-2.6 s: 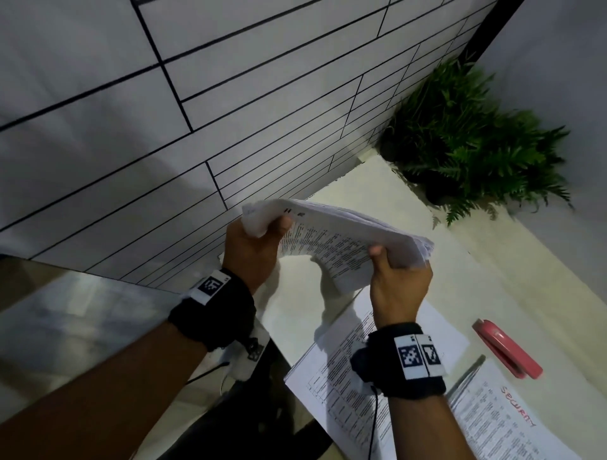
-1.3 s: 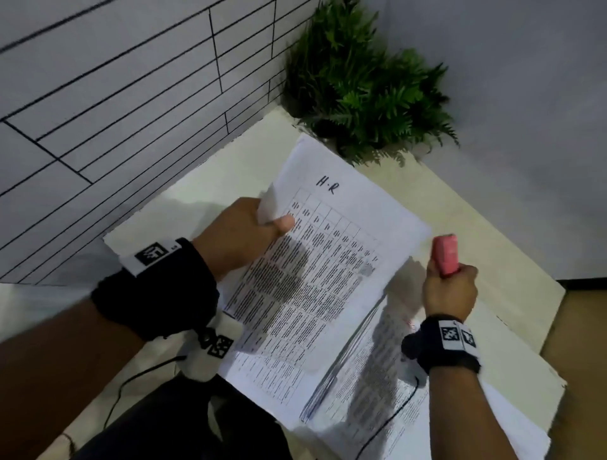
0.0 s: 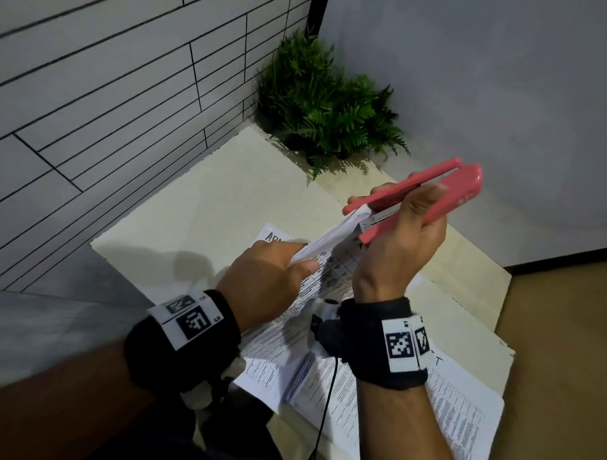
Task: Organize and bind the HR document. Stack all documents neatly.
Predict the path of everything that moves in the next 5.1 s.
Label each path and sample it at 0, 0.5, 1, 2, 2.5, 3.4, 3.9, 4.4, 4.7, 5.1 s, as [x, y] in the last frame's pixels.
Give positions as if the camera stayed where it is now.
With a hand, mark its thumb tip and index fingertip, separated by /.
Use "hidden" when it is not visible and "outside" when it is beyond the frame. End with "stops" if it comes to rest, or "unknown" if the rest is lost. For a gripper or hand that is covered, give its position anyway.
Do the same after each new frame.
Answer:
HR document: [308, 280] [307, 278] [289, 287] [183, 251] [166, 237] stops
pink stapler: hidden hidden [427, 212] [338, 242] [377, 269] [471, 342] [480, 349] stops
IT document: [455, 408] [455, 408] [455, 408] [455, 408] [455, 408] [455, 408] [455, 408] [467, 456] outside [404, 385]
left hand: [317, 255]/[301, 266] [301, 264]/[293, 287] [272, 255]/[252, 279] [169, 212]/[158, 196] [287, 290]/[292, 270] [372, 353]/[385, 335] [377, 400]/[395, 392] [375, 404]/[388, 392] [399, 397]/[399, 371] [369, 352]/[355, 331]

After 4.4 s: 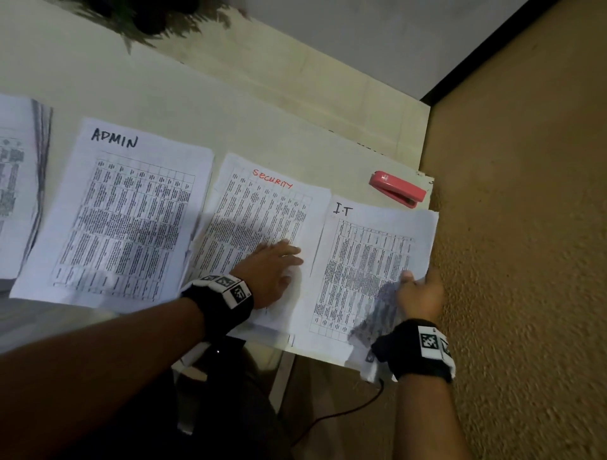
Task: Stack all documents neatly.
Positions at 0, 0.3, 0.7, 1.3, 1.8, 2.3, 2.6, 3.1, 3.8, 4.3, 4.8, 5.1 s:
IT document: [368, 283] [418, 254] [283, 239] [257, 245] [179, 201] [128, 217] [119, 212] [18, 129] outside outside outside outside
left hand: [287, 275]/[302, 259] [298, 257]/[299, 233] [248, 222]/[233, 207] [225, 229]/[213, 196] [129, 191]/[107, 162] [77, 206]/[55, 188] [89, 203]/[51, 178] outside outside outside outside outside
right hand: [409, 271]/[414, 271] [478, 249]/[484, 239] [338, 227]/[336, 222] [295, 228]/[312, 231] [237, 195]/[246, 177] [168, 204]/[207, 199] [162, 198]/[207, 195] [104, 128]/[112, 102] outside outside [16, 152]/[55, 146] outside/[19, 136]

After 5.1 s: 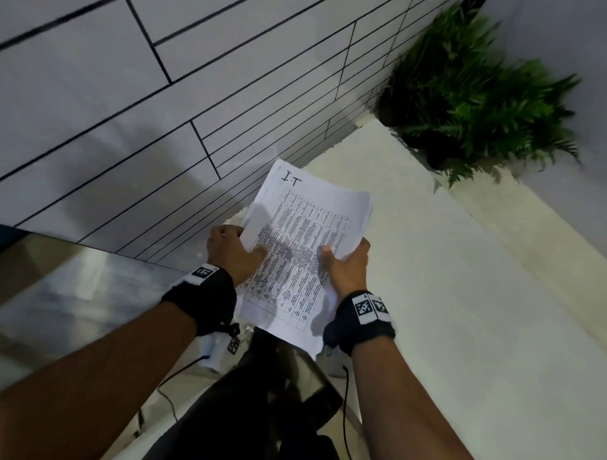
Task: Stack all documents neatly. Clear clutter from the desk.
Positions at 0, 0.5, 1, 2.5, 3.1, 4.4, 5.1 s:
IT document: [299, 256] [294, 275] [480, 342] outside outside outside outside
left hand: [269, 249]/[242, 237] [271, 267]/[260, 266] [439, 345]/[427, 328] outside outside/[547, 457] [428, 359]/[450, 336] [411, 393]/[444, 387]
right hand: [318, 243]/[349, 232] [327, 273]/[352, 265] [529, 394]/[574, 376] outside outside [524, 387]/[520, 364] [452, 418]/[445, 406]

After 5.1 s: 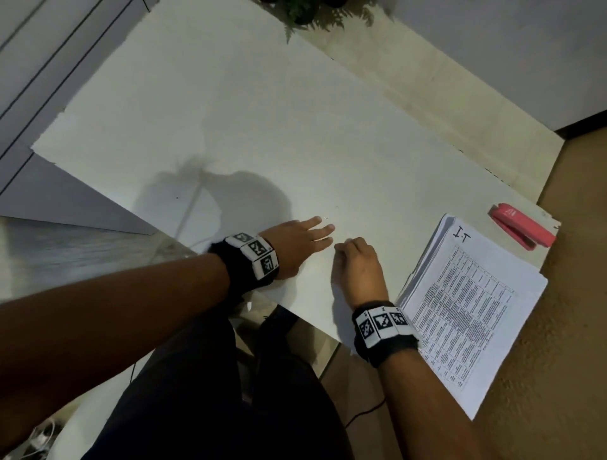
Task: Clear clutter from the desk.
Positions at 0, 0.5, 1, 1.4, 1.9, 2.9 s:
left hand: [301, 251]/[332, 236] [251, 204]/[271, 171] [269, 244]/[306, 218] [274, 254]/[312, 242] [254, 279]/[287, 276] [247, 293]/[271, 281]
right hand: [344, 259]/[337, 253] [339, 221]/[335, 204] [307, 254]/[301, 246] [339, 239]/[336, 215] [296, 286]/[284, 269] [290, 293]/[280, 289]

